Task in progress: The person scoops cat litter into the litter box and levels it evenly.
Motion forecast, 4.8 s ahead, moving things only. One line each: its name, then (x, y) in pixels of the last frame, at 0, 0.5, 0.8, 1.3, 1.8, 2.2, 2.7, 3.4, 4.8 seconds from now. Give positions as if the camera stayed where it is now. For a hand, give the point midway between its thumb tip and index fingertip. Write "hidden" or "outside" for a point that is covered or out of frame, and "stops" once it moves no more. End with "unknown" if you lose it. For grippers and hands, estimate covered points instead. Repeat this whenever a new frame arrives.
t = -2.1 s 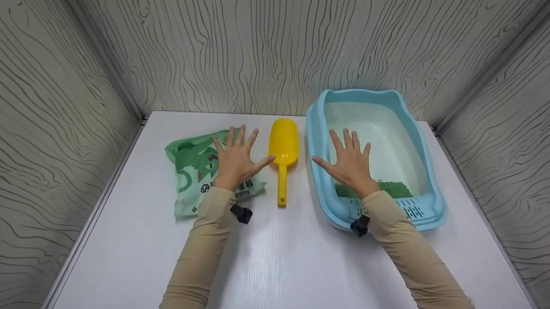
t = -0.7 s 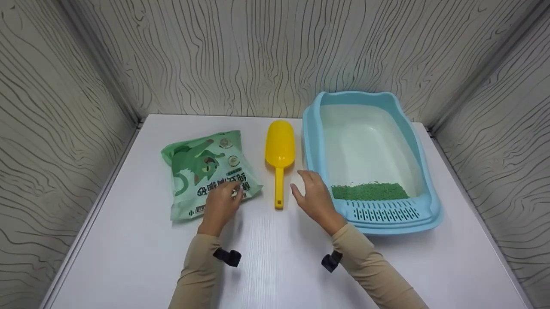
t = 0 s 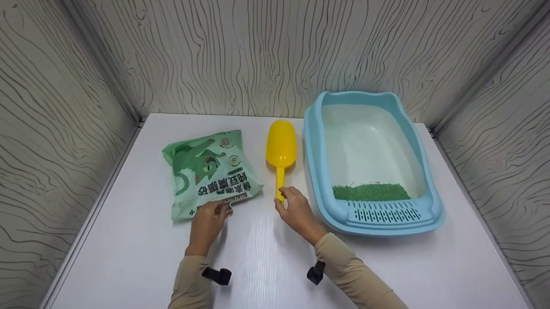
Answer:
long metal bag clip: (223, 204) (223, 204) (223, 204) (223, 204) (223, 204) (223, 204) (231, 198) (232, 197) (236, 202)
left hand: (231, 213) (209, 226) (200, 231) (187, 224) (191, 221) (199, 220) (206, 217) stops
right hand: (283, 203) (270, 214) (265, 221) (261, 224) (257, 224) (253, 219) (249, 210) (244, 208) (249, 213)

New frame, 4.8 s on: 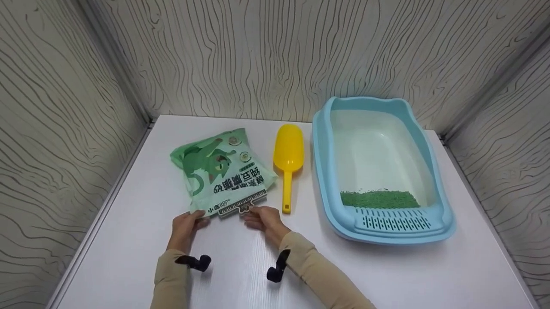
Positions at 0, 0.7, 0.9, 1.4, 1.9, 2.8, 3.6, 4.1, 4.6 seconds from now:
long metal bag clip: (243, 205) (244, 209) (247, 211) (253, 220) (263, 227) (274, 237) (276, 242) stops
right hand: (255, 217) (257, 221) (259, 223) (265, 232) (274, 241) (286, 250) (288, 256) stops

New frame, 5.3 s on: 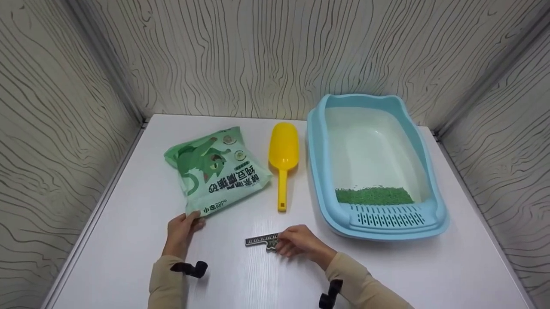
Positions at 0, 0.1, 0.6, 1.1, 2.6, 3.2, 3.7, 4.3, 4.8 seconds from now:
left hand: (207, 220) (207, 222) (209, 231) (218, 228) (223, 206) (231, 218) (233, 221) (233, 218) (234, 207)
right hand: (284, 246) (283, 246) (281, 244) (279, 237) (264, 228) (253, 223) stops

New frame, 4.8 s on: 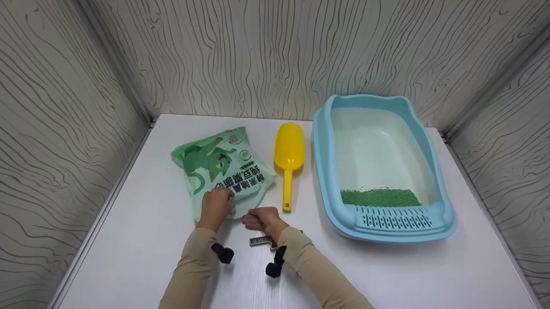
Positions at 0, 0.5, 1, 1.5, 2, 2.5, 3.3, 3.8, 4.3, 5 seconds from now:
left hand: (239, 206) (238, 206) (235, 201) (233, 192) (231, 177) (233, 173) (244, 172) (246, 181) stops
right hand: (255, 220) (255, 220) (255, 220) (256, 220) (256, 220) (257, 219) (271, 215) (271, 217) (276, 216) (292, 208)

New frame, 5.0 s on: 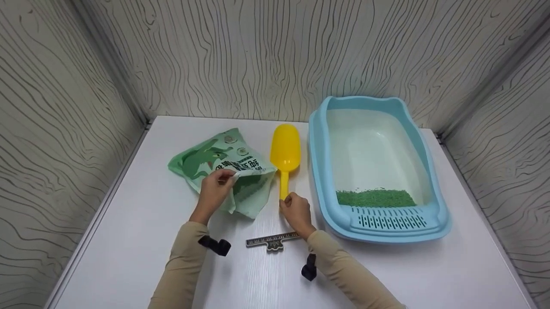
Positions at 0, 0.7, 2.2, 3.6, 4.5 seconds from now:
left hand: (242, 184) (241, 183) (241, 184) (241, 184) (256, 179)
right hand: (289, 209) (292, 203) (295, 195) (299, 194) (301, 205)

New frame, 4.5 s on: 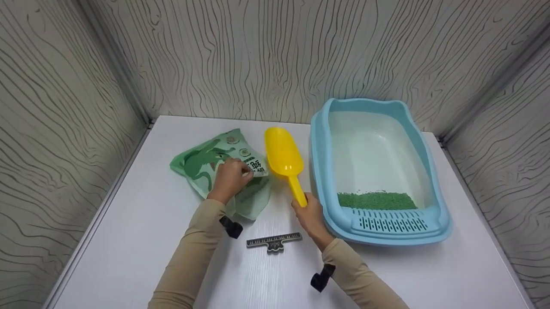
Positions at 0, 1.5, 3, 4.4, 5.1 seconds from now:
yellow plastic scoop: (288, 165) (300, 187) (292, 204) (282, 208) (280, 202)
left hand: (258, 180) (258, 180) (225, 188) (216, 210) (216, 210)
right hand: (302, 206) (334, 226) (329, 237) (314, 233) (307, 225)

